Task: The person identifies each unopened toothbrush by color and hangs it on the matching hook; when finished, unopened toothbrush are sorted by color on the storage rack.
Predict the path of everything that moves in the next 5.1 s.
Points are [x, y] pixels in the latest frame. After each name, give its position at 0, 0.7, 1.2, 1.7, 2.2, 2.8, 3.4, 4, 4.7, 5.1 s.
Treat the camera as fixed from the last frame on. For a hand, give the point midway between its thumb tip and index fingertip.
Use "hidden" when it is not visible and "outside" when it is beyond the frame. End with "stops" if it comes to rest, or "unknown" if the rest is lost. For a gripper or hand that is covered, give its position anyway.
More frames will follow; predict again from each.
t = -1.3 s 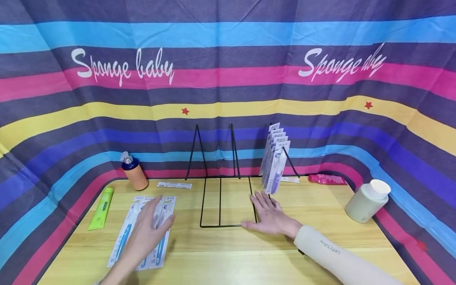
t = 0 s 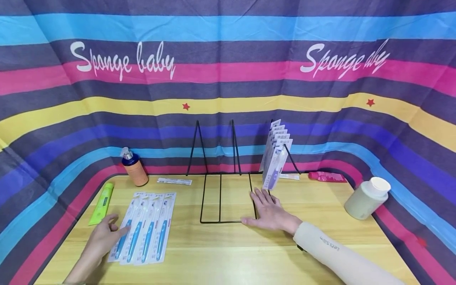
packaged blue toothbrush: [126, 226] [120, 226] [121, 215] [134, 204] [154, 200] [174, 204] [190, 202] [192, 175] [197, 151] [198, 146]
left hand: [117, 224] [117, 225] [115, 214] [131, 209] [149, 210] [171, 217] [186, 213] [188, 185] [191, 158] [192, 152]

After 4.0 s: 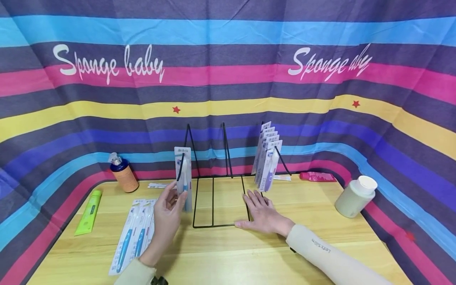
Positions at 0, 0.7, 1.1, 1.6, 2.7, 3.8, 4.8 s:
packaged blue toothbrush: [184, 179] [188, 154] [189, 149] stops
left hand: [179, 189] [183, 162] [183, 155] [183, 154] [155, 192] [118, 236] [119, 229]

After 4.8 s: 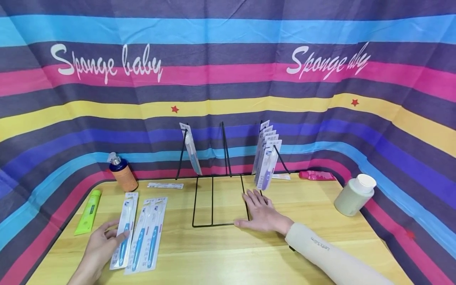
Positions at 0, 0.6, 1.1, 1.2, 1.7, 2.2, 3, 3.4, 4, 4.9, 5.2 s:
packaged blue toothbrush: [125, 230] [134, 208] [153, 201] [155, 201] [175, 207] [179, 205] [184, 174] [185, 160] [188, 155] stops
left hand: [119, 228] [132, 217] [150, 214] [153, 215] [170, 221] [176, 218] [180, 179] [181, 165] [180, 162] [169, 185] [155, 201]

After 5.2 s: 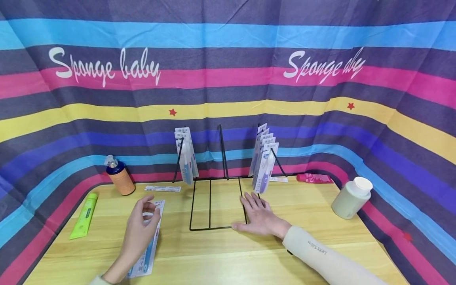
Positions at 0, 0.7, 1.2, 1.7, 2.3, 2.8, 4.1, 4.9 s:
packaged blue toothbrush: [133, 268] [136, 239] [132, 239] [138, 229] [155, 215] [162, 209] [180, 190] [183, 167]
left hand: [152, 204] [129, 233] [131, 232] [132, 219] [146, 212] [153, 212] [173, 195] [179, 172]

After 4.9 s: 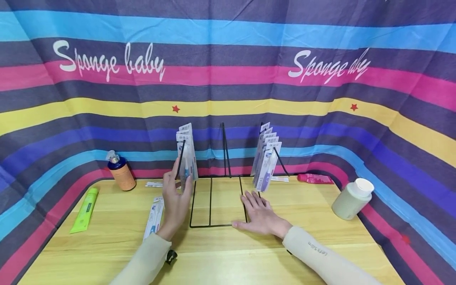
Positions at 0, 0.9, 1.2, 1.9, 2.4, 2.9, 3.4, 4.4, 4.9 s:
packaged blue toothbrush: [152, 222] [152, 222] [152, 222] [151, 234] [152, 233] [155, 231] [158, 213] [171, 209] [179, 206]
left hand: [181, 169] [175, 176] [169, 189] [150, 220] [149, 225] [153, 222] [153, 209] [164, 216] [173, 210]

